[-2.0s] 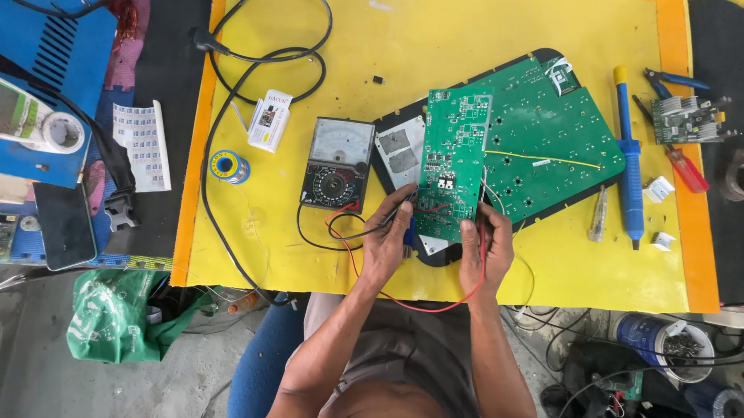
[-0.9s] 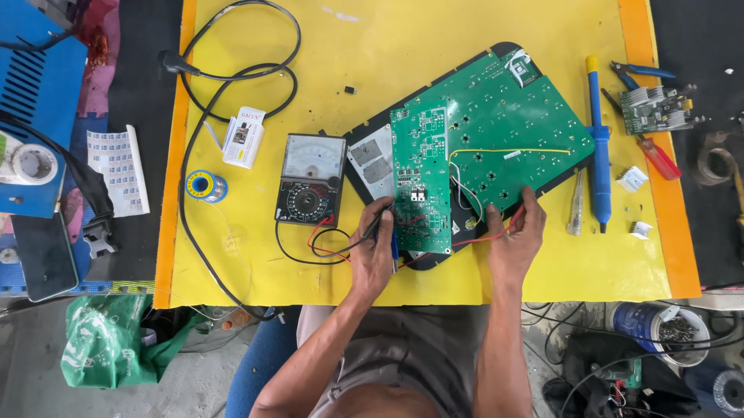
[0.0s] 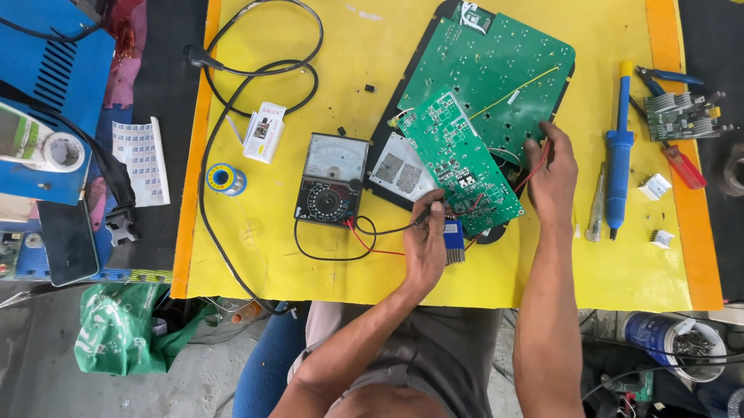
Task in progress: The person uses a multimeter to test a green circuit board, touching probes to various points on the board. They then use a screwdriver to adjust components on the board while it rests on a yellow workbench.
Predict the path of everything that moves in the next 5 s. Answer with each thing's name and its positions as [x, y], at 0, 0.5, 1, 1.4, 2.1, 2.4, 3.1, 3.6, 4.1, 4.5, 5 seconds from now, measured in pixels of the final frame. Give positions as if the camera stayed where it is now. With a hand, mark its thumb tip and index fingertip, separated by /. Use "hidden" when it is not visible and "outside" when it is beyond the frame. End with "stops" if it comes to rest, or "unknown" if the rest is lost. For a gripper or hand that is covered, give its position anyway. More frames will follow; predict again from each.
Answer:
narrow green circuit board: [459, 165] [457, 163] [462, 166] [460, 162] [465, 146] stops
red multimeter probe: [543, 154] [537, 234] [534, 230] [545, 206] [558, 179] [563, 175] [548, 186] [548, 192] [547, 191] stops
black multimeter probe: [425, 214] [417, 211] [424, 212] [418, 218] [407, 173] stops
small blue module with heatsink: [453, 239] [446, 240] [449, 238] [454, 237] [465, 222] stops
left hand: [434, 206]/[444, 193] [427, 205]/[441, 193] [434, 208]/[449, 197] [433, 208]/[443, 194] [426, 175]/[432, 162] [425, 176]/[431, 161] [430, 187]/[430, 163] [429, 190]/[428, 162] [422, 192]/[427, 162] [424, 194]/[427, 158] [430, 193]/[426, 160]
right hand: [531, 138]/[542, 126] [527, 217]/[522, 206] [522, 206]/[526, 197] [534, 192]/[533, 185] [548, 162]/[545, 157] [549, 153]/[546, 145] [540, 164]/[534, 160] [535, 170]/[534, 164] [529, 178]/[534, 169] [530, 175]/[533, 168] [524, 174]/[529, 175]

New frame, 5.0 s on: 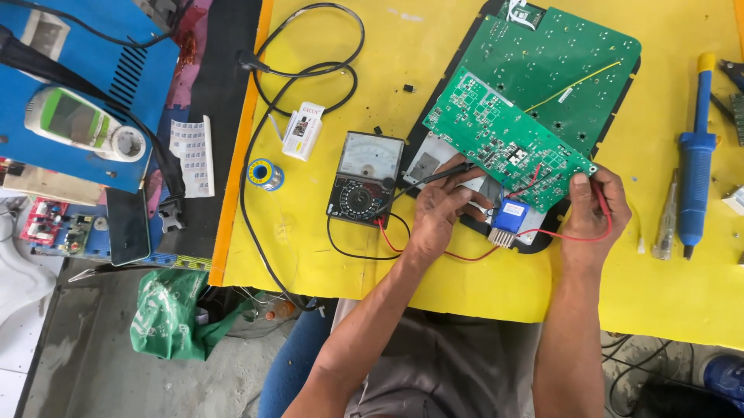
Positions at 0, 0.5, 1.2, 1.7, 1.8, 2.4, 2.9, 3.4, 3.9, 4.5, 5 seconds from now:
left hand: [468, 192]/[466, 158] [469, 194]/[466, 157] [468, 197]/[467, 157] [466, 198]/[467, 159] [466, 198]/[468, 158] [465, 191]/[468, 158] [469, 191]/[474, 162] [463, 191]/[470, 161] [460, 187]/[469, 161] [461, 185]/[474, 164] [465, 187]/[486, 171]
right hand: [577, 176]/[583, 178] [582, 174]/[586, 171] [581, 176]/[581, 170] [592, 163]/[588, 155] [590, 167]/[584, 159] [591, 170]/[580, 162] [582, 174]/[577, 167] [582, 174]/[577, 163] [581, 176]/[579, 162] [577, 179]/[579, 163] [574, 180]/[576, 166]

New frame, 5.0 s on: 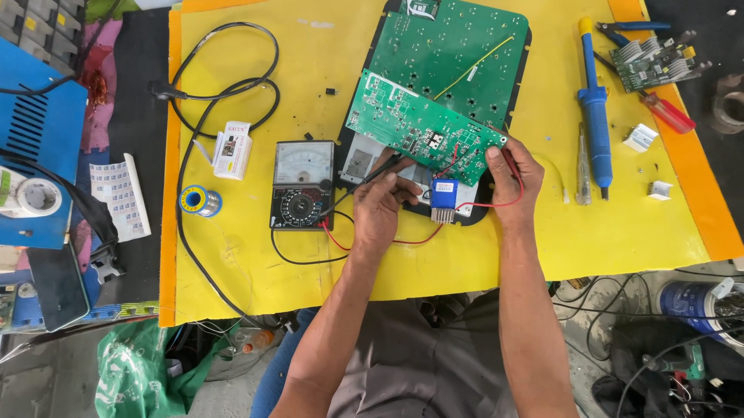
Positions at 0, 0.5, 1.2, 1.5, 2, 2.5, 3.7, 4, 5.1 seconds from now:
red multimeter probe: [510, 161] [517, 158] [482, 199] [481, 214] [522, 193] [501, 227] [500, 230] [485, 234] [517, 159]
small blue module with heatsink: [443, 199] [443, 199] [445, 197] [464, 187] [492, 161] [468, 202] [471, 204] [456, 208] [436, 212]
left hand: [391, 173]/[408, 155] [387, 181]/[391, 146] [385, 181]/[392, 146] [384, 188]/[391, 146] [385, 190]/[393, 141] [388, 190]/[395, 147] [394, 190]/[398, 146] [395, 192]/[399, 147] [393, 185]/[399, 153]
right hand: [488, 148]/[488, 135] [502, 142]/[498, 133] [438, 217]/[461, 196] [459, 212]/[471, 194] [507, 183]/[504, 167] [488, 220]/[482, 197] [490, 227]/[490, 203] [471, 231]/[473, 207] [498, 151]/[501, 137]

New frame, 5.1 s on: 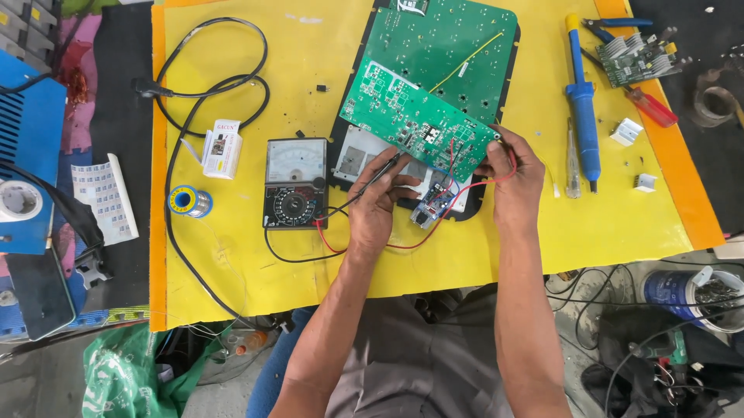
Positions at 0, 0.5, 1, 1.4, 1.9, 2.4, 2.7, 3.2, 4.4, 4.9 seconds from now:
narrow green circuit board: [418, 120] [407, 138] [396, 155] stops
red multimeter probe: [509, 152] [502, 157] [483, 163] [504, 165] [501, 160] [499, 161] [499, 162] [496, 162] [499, 163] [502, 163]
black multimeter probe: [379, 173] [380, 170] [360, 189] [350, 185] [347, 181] stops
left hand: [388, 180]/[392, 148] [400, 178]/[390, 149] [376, 176]/[372, 158] [385, 181]/[378, 180] stops
right hand: [491, 145]/[493, 131] [480, 160]/[476, 150] [458, 184]/[446, 179] [482, 173]/[476, 162] [480, 163]/[476, 158] [475, 164]/[476, 161] [478, 163]/[476, 161] [469, 160]/[470, 160] [490, 160]/[481, 168] [492, 159]/[481, 168]

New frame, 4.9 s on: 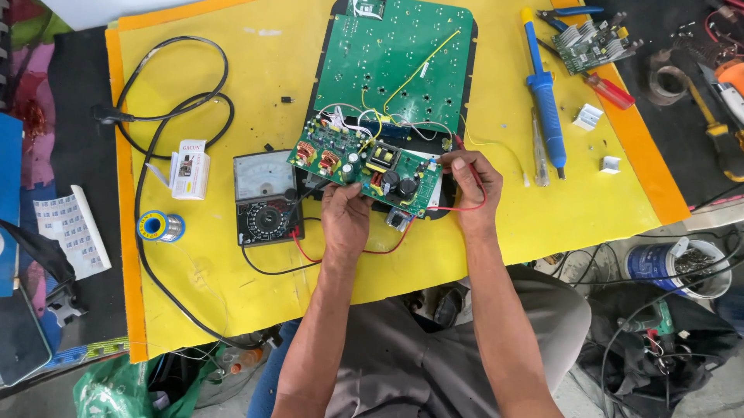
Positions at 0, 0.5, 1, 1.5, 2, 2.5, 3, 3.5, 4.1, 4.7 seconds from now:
red multimeter probe: [467, 160] [466, 160] [482, 164] [474, 173] [476, 172] [475, 171] [472, 170] [474, 169] [477, 167] [480, 161]
left hand: [356, 186]/[347, 190] [357, 187]/[349, 192] [364, 181]/[357, 187] [370, 182]/[371, 182] [369, 179]/[369, 181] [369, 180]/[370, 182] [370, 181]/[369, 181] [369, 180]/[370, 182] [370, 180]/[372, 169] [370, 178]/[371, 167]
right hand: [456, 157]/[448, 167] [454, 158]/[449, 168] [463, 165]/[455, 159] [458, 177]/[449, 166] [461, 178]/[450, 165] [456, 178]/[449, 163] [455, 177]/[448, 164] [456, 175]/[449, 162] [460, 170]/[453, 157] [498, 159]/[472, 147]

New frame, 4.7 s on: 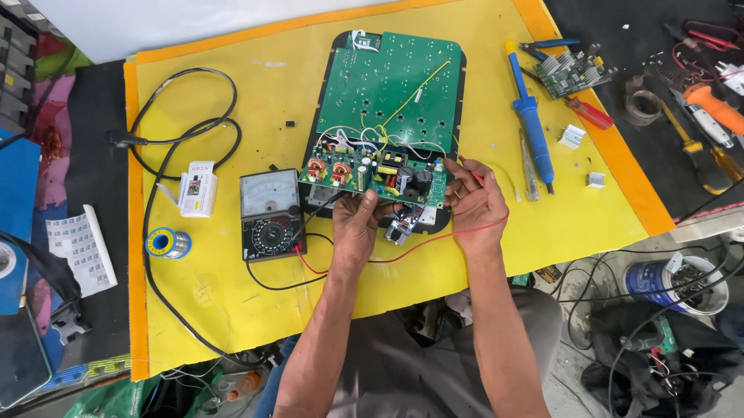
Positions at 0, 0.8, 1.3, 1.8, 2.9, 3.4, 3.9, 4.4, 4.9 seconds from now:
right hand: [492, 174]/[467, 165] [498, 175]/[466, 166] [482, 178]/[460, 167] [492, 171]/[466, 166] [461, 176]/[458, 174] [457, 176]/[456, 173] [458, 177]/[455, 174] stops

